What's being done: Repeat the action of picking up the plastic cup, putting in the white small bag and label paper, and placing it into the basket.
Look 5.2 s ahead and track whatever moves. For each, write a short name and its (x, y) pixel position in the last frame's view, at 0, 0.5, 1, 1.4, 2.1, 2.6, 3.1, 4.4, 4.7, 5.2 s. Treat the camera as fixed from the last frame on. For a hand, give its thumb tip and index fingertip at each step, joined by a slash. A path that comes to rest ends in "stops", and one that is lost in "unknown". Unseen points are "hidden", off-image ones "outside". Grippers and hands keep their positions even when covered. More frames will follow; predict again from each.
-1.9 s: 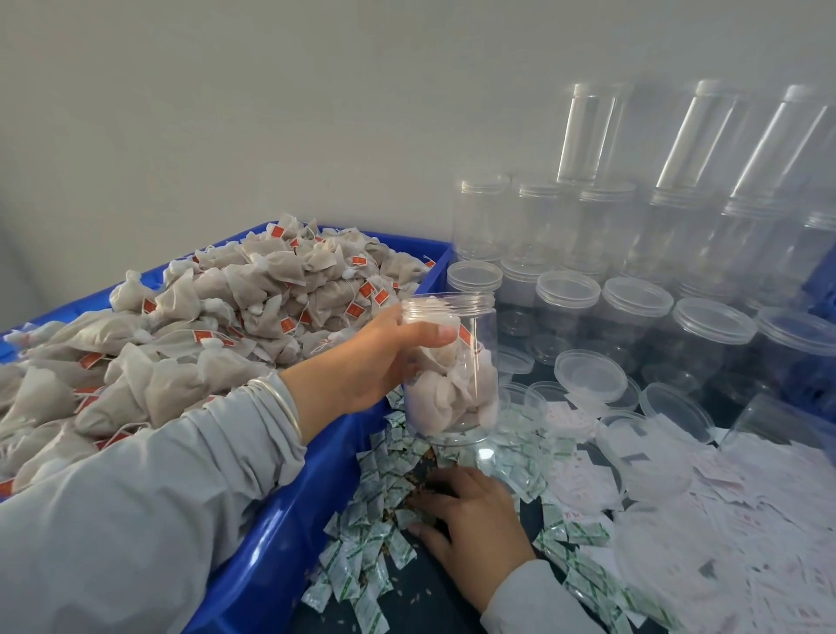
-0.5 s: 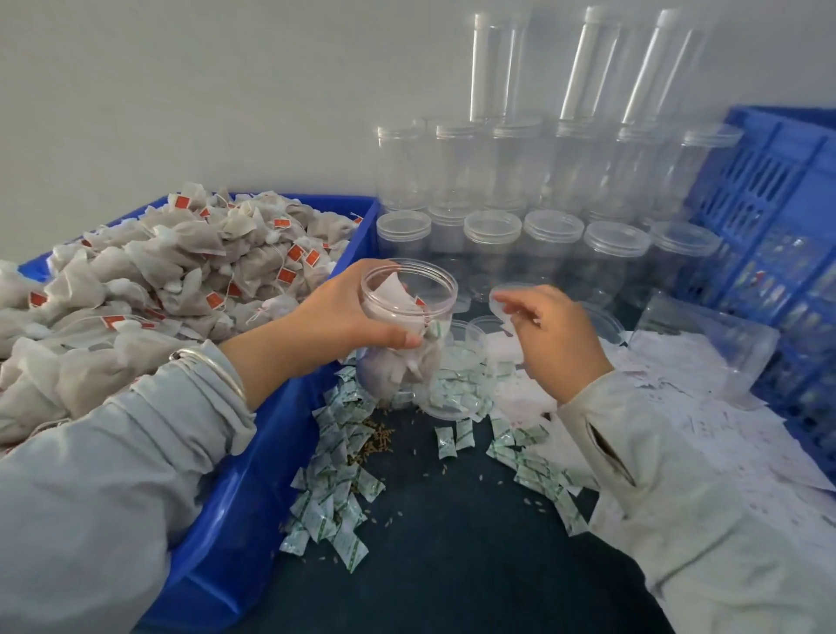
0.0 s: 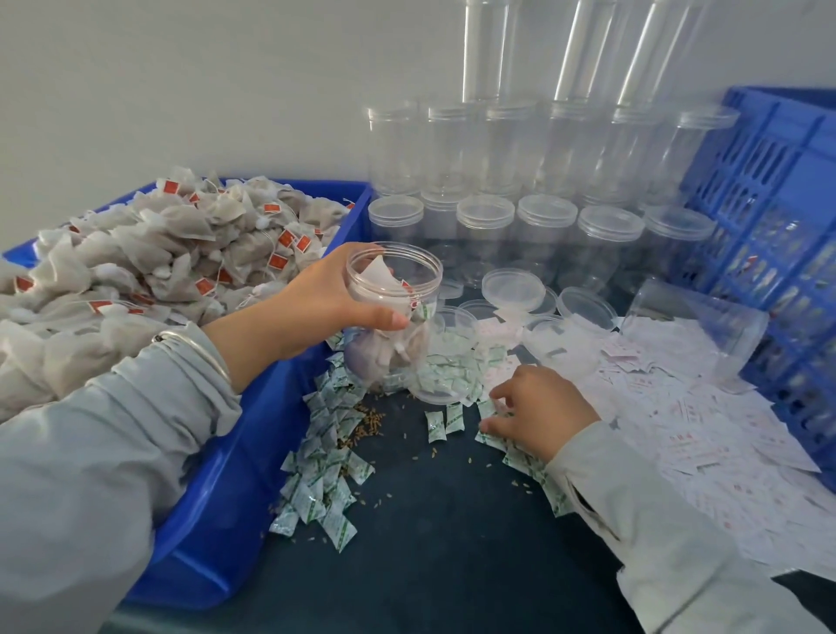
clear plastic jar: (389, 318) (392, 318) (391, 318) (387, 321) (410, 310) (746, 157) outside hidden hidden hidden
white paper label: hidden hidden (511, 343) (399, 247) (413, 288) (756, 118) hidden hidden hidden hidden
left hand: (409, 325)/(398, 260) (412, 330)/(399, 264) (413, 332)/(401, 261) (412, 335)/(408, 263) (438, 337)/(428, 241) outside/(778, 32) outside outside outside (470, 228)/(481, 225)
right hand: (475, 419)/(498, 418) (491, 394)/(518, 393) (526, 335)/(518, 336) (413, 240)/(406, 229) (412, 307)/(405, 291) (784, 180)/(755, 167) outside outside outside (705, 101)/(698, 99)

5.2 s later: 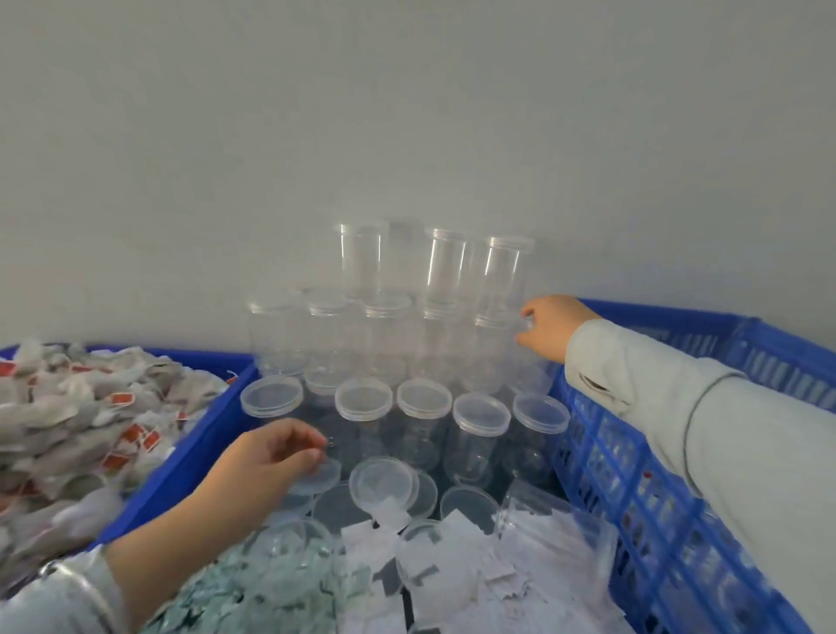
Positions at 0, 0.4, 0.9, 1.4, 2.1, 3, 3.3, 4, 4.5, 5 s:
clear plastic jar: (554, 537) (480, 508) (383, 469) (367, 549) (337, 570) (331, 566) (357, 591) (413, 545) (364, 533) (245, 612)
clear plastic screw lid: (604, 562) (496, 548) (343, 527) (298, 551) (250, 563) (247, 564) (295, 588) (263, 522) (285, 522) (285, 522)
left hand: (314, 454)/(323, 455) (277, 504)/(282, 506) (315, 582)/(321, 478) outside/(310, 520) (265, 534)/(282, 535) (275, 539)/(264, 511) outside/(329, 563) (204, 505)/(212, 468) outside/(4, 432) (63, 554)/(72, 499)

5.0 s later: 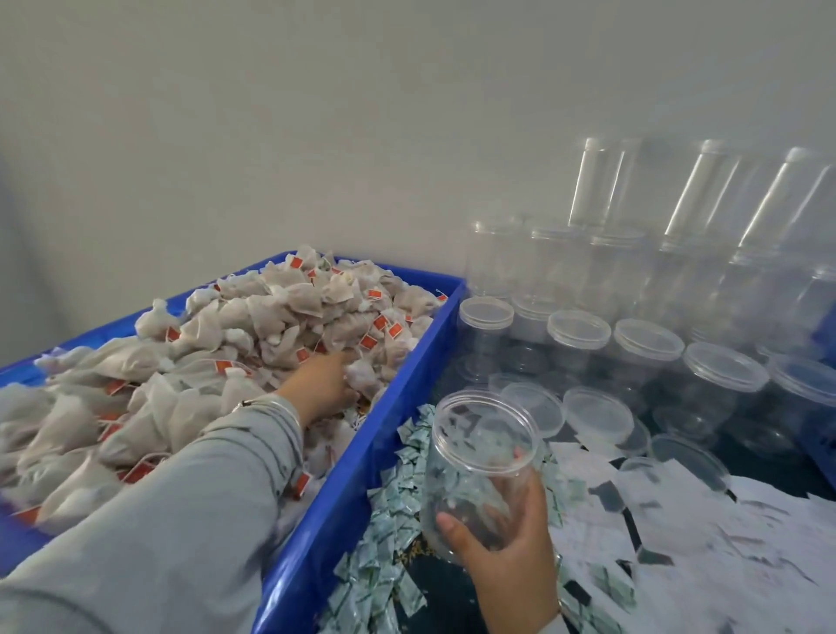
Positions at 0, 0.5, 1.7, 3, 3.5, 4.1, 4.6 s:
clear plastic jar: (479, 477) (472, 488) (471, 488) (469, 486) (460, 486) (464, 480) (475, 472)
white tea bag with red tag: (362, 378) (369, 356) (463, 512) (464, 506) (460, 508) hidden hidden
white tea bag with red tag: hidden hidden hidden (378, 324) (463, 367) (462, 477) (486, 479)
left hand: (354, 394)/(353, 358) (357, 317)/(363, 333) (359, 307)/(369, 316) (373, 305)/(385, 315) (426, 294)/(457, 313) (375, 321)/(381, 322) (398, 391)/(404, 354)
right hand: (424, 537)/(498, 445) (422, 558)/(490, 450) (427, 549)/(494, 461) (427, 540)/(498, 458) (424, 544)/(491, 470) (425, 554)/(494, 461) (421, 551)/(495, 453)

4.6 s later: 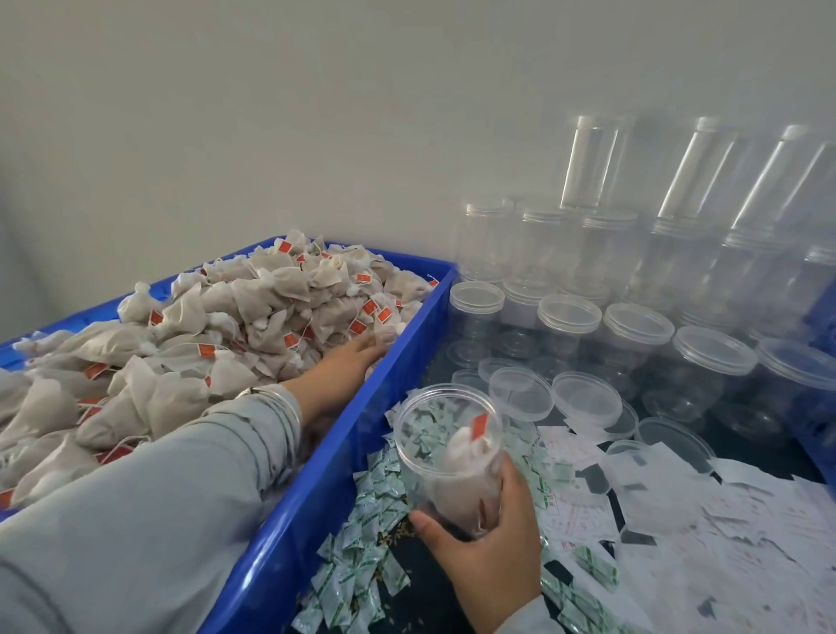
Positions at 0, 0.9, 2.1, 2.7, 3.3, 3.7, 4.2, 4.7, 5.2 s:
clear plastic jar: (452, 461) (458, 458) (469, 457) (453, 458) (456, 459) (454, 467) (455, 461) (442, 469) (440, 469)
white tea bag with red tag: hidden (409, 295) (462, 470) hidden hidden hidden hidden hidden hidden
white tea bag with red tag: hidden hidden hidden hidden (383, 324) (462, 387) (463, 447) (450, 452) (448, 454)
left hand: (383, 380)/(390, 342) (407, 280)/(413, 293) (369, 355)/(374, 355) (392, 341)/(393, 339) (376, 340)/(400, 315) (449, 408)/(440, 382) (421, 348)/(406, 349) (328, 395)/(335, 392) (315, 445)/(318, 429)
right hand: (395, 540)/(474, 441) (404, 535)/(475, 433) (410, 533)/(479, 435) (399, 522)/(490, 432) (410, 532)/(487, 434) (407, 523)/(482, 436) (409, 522)/(481, 434) (395, 541)/(466, 441) (391, 554)/(462, 440)

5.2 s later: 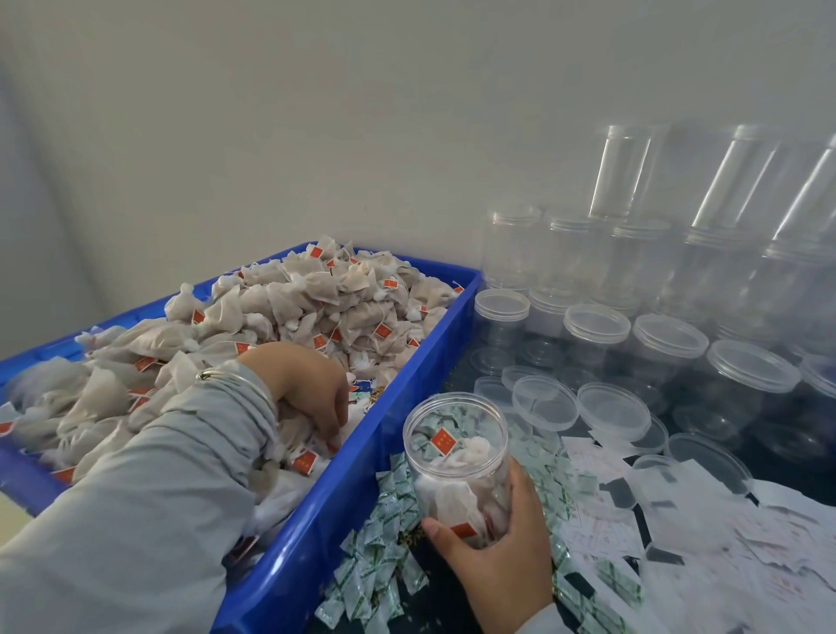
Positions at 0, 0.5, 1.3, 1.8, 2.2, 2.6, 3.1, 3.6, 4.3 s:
clear plastic jar: (460, 471) (460, 471) (456, 476) (517, 452) (481, 422) (473, 410) (474, 419) (483, 437) (477, 450)
green and white sachet: hidden hidden hidden hidden hidden hidden (528, 542) (563, 404) hidden
white tea bag with red tag: hidden (330, 424) (445, 394) (526, 441) (499, 408) (495, 400) (488, 401) (492, 420) hidden
left hand: (340, 442)/(343, 427) (352, 416)/(342, 416) (452, 364)/(454, 372) (515, 492)/(522, 383) (502, 422)/(488, 360) (499, 410)/(475, 348) (504, 428)/(485, 360) (503, 460)/(500, 378) (504, 475)/(510, 391)
right hand: (411, 550)/(483, 444) (409, 548)/(478, 444) (407, 547)/(478, 444) (452, 504)/(524, 434) (517, 473)/(516, 448) (511, 514)/(502, 494) (506, 524)/(505, 524) (552, 417)/(563, 409) (508, 396)/(516, 377)

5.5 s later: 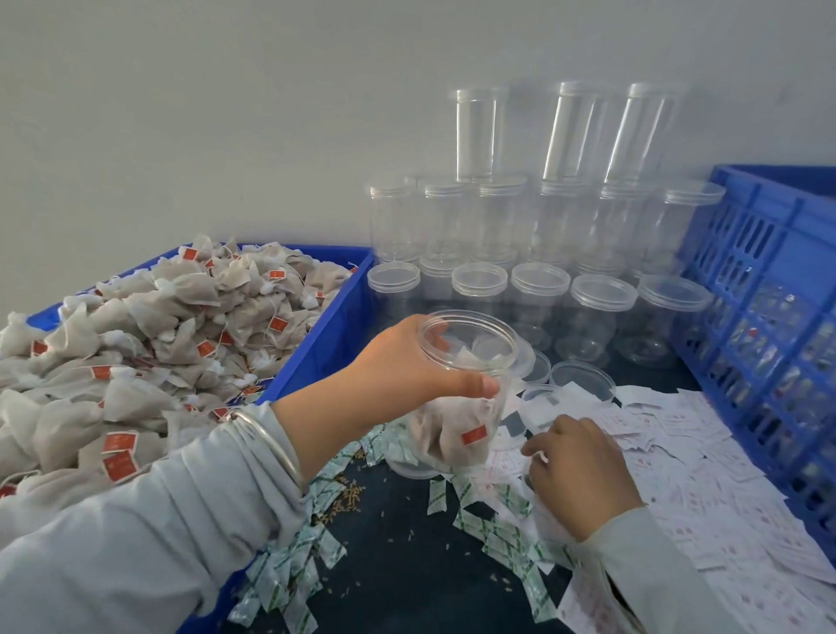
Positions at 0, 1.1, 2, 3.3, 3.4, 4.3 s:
clear plastic jar: (461, 392) (442, 408) (450, 420) outside outside outside
white paper label: hidden hidden (466, 375) outside outside outside
left hand: (502, 385)/(469, 335) (481, 402)/(449, 350) (488, 434)/(470, 358) outside outside outside
right hand: (529, 449)/(514, 439) (499, 435)/(497, 435) (478, 372)/(475, 353) outside outside outside

